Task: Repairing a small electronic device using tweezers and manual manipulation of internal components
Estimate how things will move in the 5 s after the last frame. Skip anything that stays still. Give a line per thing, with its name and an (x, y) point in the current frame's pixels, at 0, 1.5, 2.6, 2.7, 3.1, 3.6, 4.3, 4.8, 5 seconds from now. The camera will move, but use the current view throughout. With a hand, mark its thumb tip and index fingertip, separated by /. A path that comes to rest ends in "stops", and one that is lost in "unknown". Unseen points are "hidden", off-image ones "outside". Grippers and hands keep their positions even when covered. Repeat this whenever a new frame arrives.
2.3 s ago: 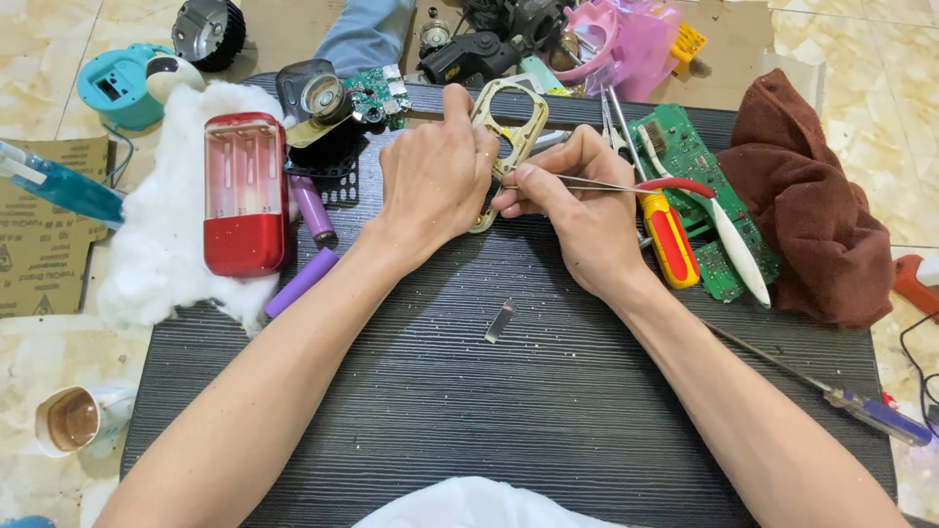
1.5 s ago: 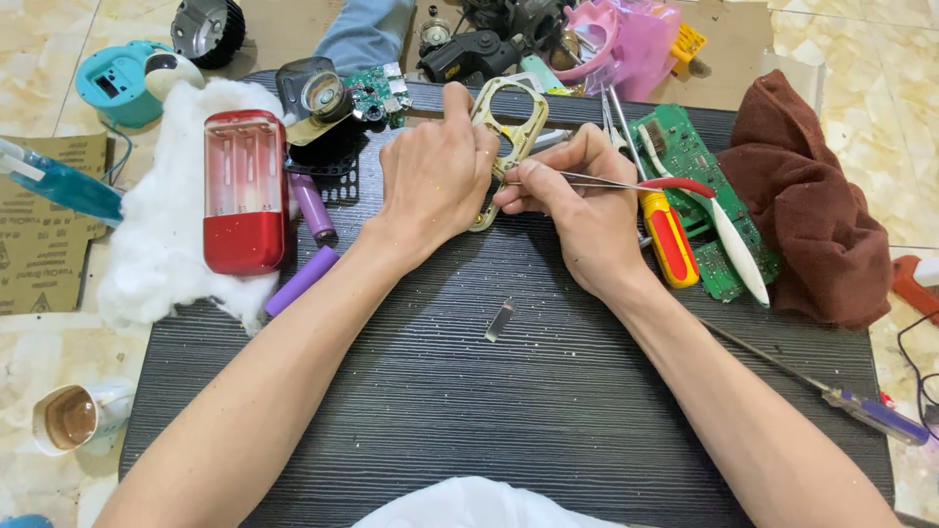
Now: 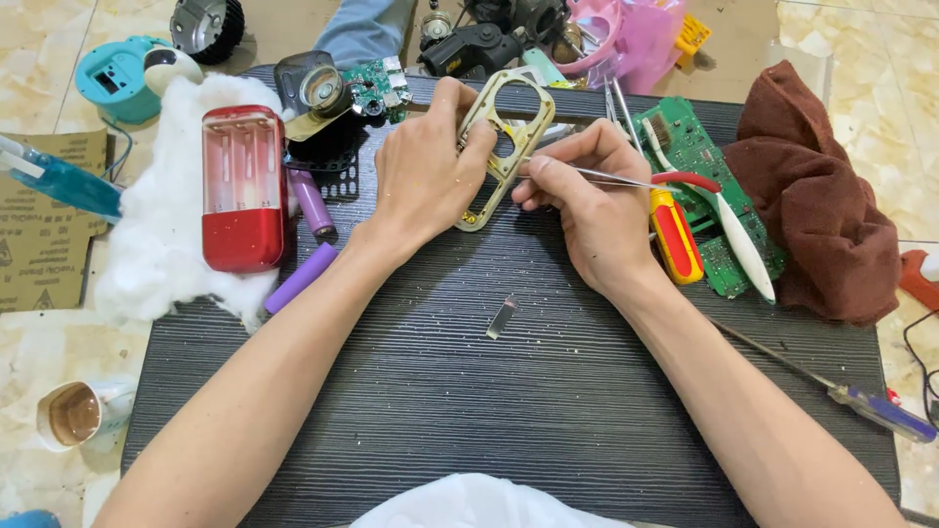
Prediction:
cream plastic device frame with round cutouts: (496, 147) (493, 157) (493, 145) (492, 146) (493, 150) (485, 167) stops
metal tweezers: (590, 175) (583, 174) (583, 176) (584, 177) (584, 186) (585, 192) (576, 199) stops
left hand: (479, 126)/(468, 108) (491, 137)/(484, 124) (479, 126)/(472, 109) (479, 127)/(469, 109) (481, 129)/(470, 113) (498, 146)/(495, 120) stops
right hand: (539, 167)/(556, 163) (527, 164)/(549, 162) (527, 170)/(545, 166) (529, 171)/(544, 164) (523, 178)/(542, 174) (528, 195)/(542, 192) (518, 203)/(535, 203) stops

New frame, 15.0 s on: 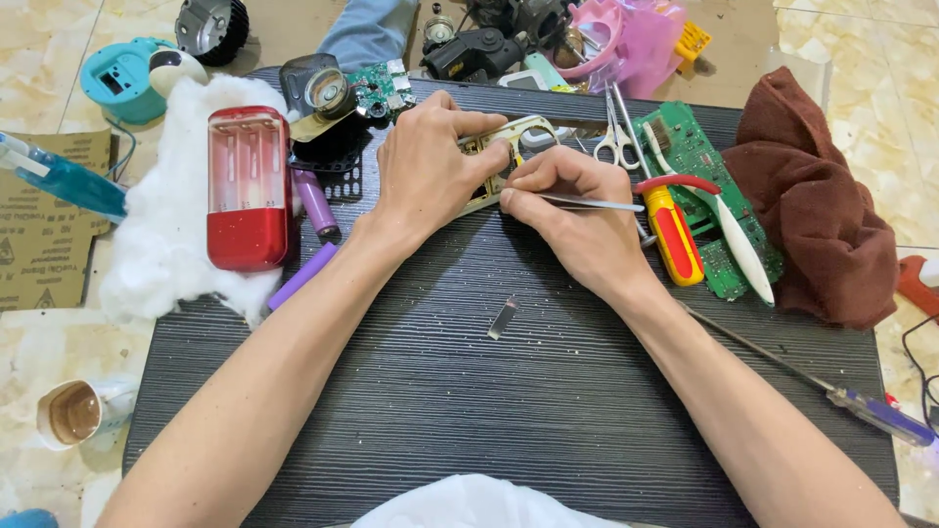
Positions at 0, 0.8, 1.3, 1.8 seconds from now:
metal tweezers: (569, 199) (565, 209) (538, 266) (532, 276)
right hand: (510, 201)/(522, 206) (505, 210)/(508, 203) (531, 214)/(510, 217) (567, 369)/(560, 349)

